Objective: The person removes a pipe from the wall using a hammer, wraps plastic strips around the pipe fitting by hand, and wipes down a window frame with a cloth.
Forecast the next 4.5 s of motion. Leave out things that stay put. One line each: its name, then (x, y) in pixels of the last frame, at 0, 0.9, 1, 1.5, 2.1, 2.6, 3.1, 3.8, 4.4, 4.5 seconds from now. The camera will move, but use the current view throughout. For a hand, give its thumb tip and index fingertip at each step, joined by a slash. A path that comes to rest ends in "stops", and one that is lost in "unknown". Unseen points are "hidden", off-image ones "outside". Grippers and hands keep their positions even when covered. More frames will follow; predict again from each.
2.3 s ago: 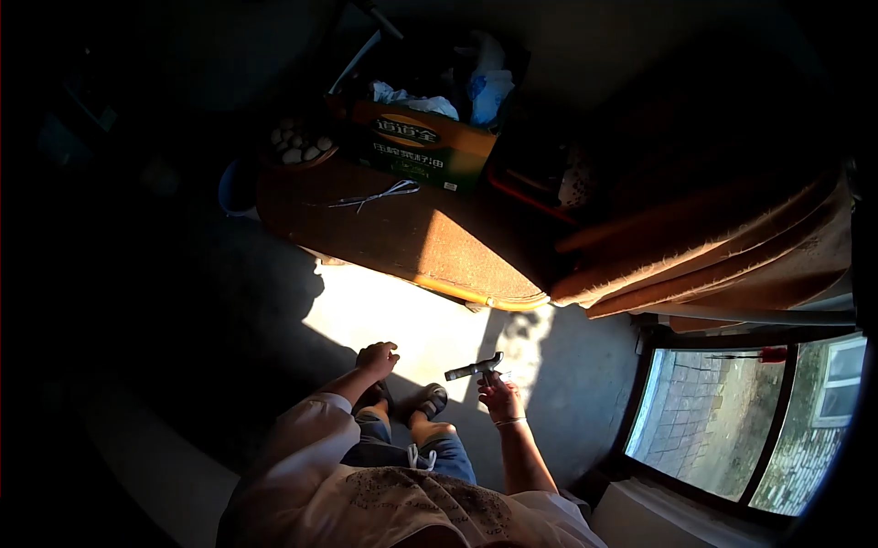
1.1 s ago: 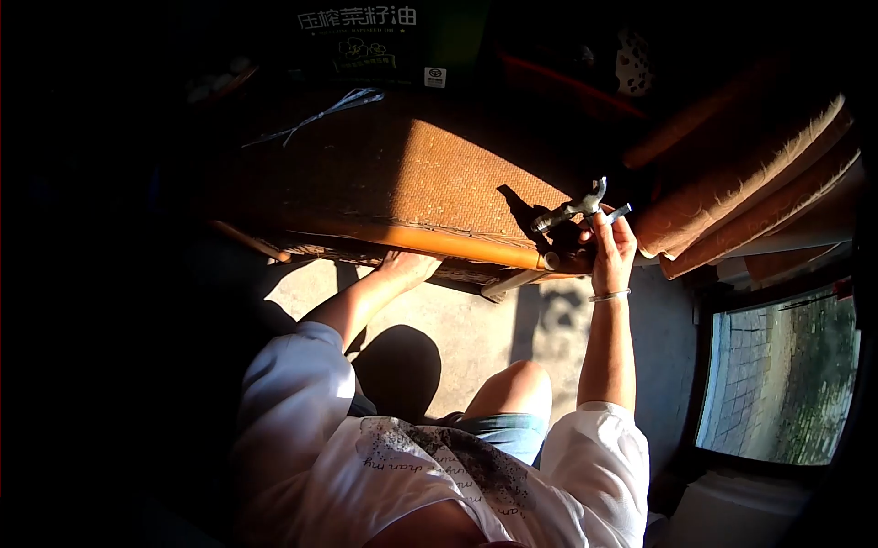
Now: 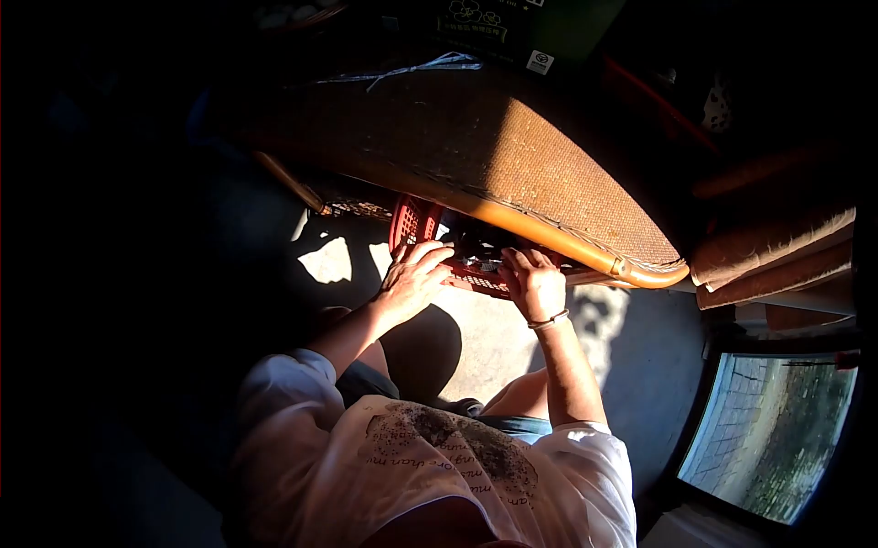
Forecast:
red plastic basket: (464, 255) (514, 254) (519, 254) (538, 254) (519, 246) (519, 246) (519, 246) (519, 246) hidden hidden
left hand: (444, 287)/(444, 275) (510, 252)/(508, 240) (522, 253)/(519, 241) (542, 266)/(538, 256) (396, 225)/(392, 227) (346, 190)/(327, 177) (346, 180)/(329, 165) (372, 178)/(334, 160) (365, 78)/(361, 63) (363, 91)/(355, 74)
right hand: (508, 268)/(513, 251) (642, 225)/(644, 219) (646, 225)/(646, 223) (643, 224)/(642, 221) (649, 233)/(650, 228) (641, 228)/(645, 225) stops

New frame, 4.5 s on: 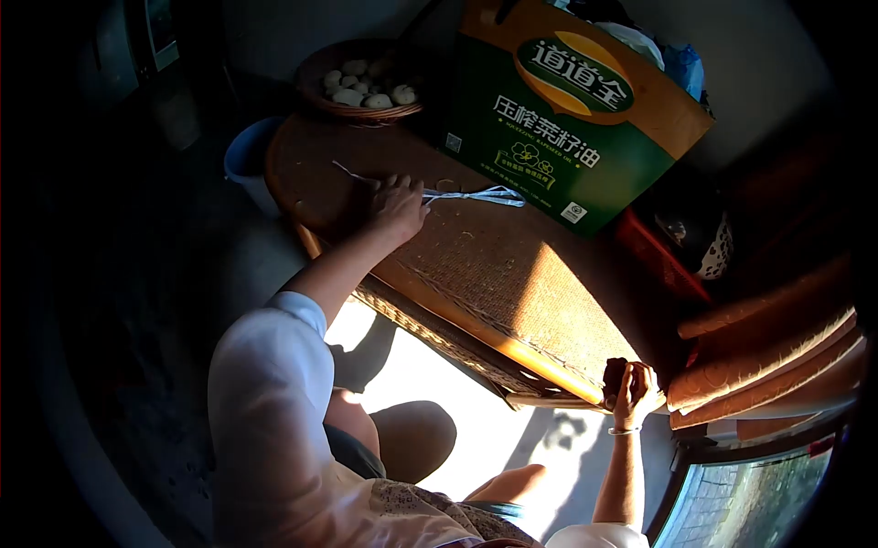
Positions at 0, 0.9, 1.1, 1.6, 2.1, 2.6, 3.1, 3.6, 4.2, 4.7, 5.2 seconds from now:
white plastic strips: (456, 196) (444, 206) (451, 220) (452, 166) (156, 134) hidden hidden hidden hidden hidden hidden
left hand: (422, 208)/(417, 188) (423, 199)/(421, 196) (435, 204)/(428, 198) (445, 149)/(438, 179) unknown
right hand: (632, 367)/(631, 366) (631, 362)/(631, 355) (626, 363)/(629, 356) (580, 296)/(568, 279) unknown

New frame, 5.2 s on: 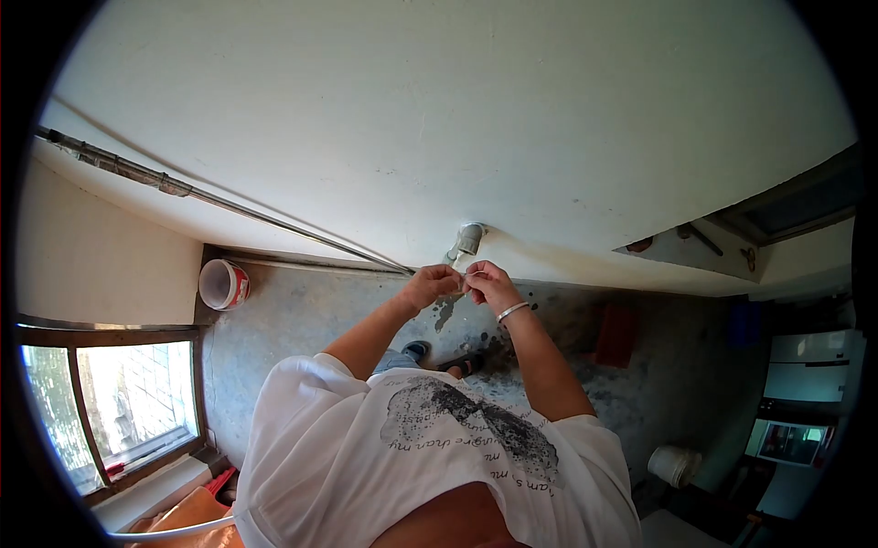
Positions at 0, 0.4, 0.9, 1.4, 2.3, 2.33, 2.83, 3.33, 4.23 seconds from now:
left hand: (459, 277)/(464, 280) (441, 237)/(442, 242) (458, 233)/(458, 234) (466, 244)/(454, 245) (447, 261)/(451, 273) (438, 268)/(440, 278) (379, 308)/(376, 309) (534, 359)/(532, 357) (696, 413)/(686, 420)
right hand: (469, 277)/(469, 274) (476, 255)/(477, 257) (486, 230)/(485, 231) (503, 267)/(501, 266) (566, 456)/(564, 456) (563, 459)/(562, 458) (506, 505)/(504, 504) (522, 530)/(521, 528) (581, 536)/(579, 533)

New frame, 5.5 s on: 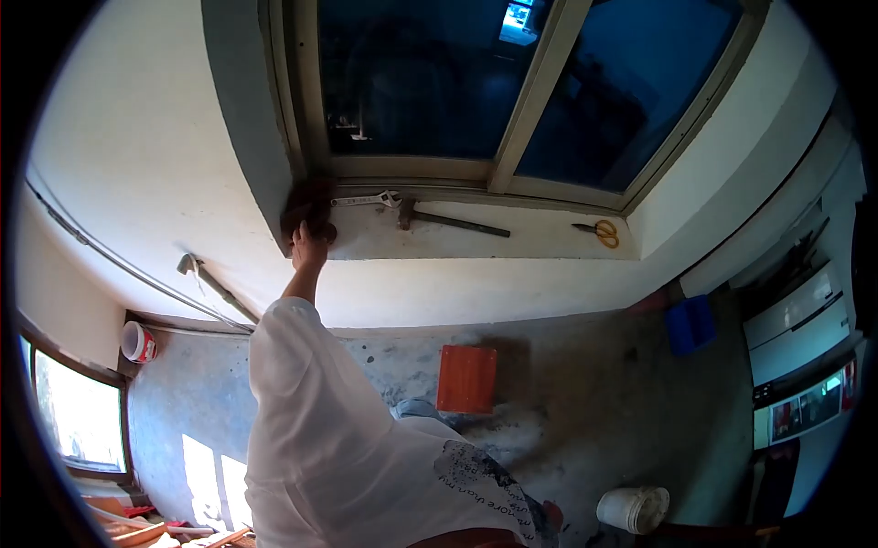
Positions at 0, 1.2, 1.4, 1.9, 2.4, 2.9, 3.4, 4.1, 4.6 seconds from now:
dark brown cloth: (309, 212) (595, 437) (599, 497) (587, 485) (589, 477) (589, 415) (417, 321) (493, 309) (488, 294)
adjustable wrench: (368, 200) (368, 200) (368, 200) (371, 202) (361, 215) (337, 216) stops
left hand: (322, 239)/(303, 222) (411, 233)/(404, 219) (360, 221)/(359, 199) (359, 216)/(358, 199) (340, 213)/(339, 211) (373, 224)/(373, 216) (413, 284)/(418, 272) (502, 306)/(510, 299) (524, 289)/(519, 280)
right hand: (555, 495)/(550, 499) (612, 423)/(596, 413) (606, 461)/(604, 456) (598, 455)/(599, 452) (601, 453)/(605, 449) (599, 415)/(606, 405) (496, 372)/(503, 352) (566, 455)/(565, 451) (607, 497)/(604, 496)

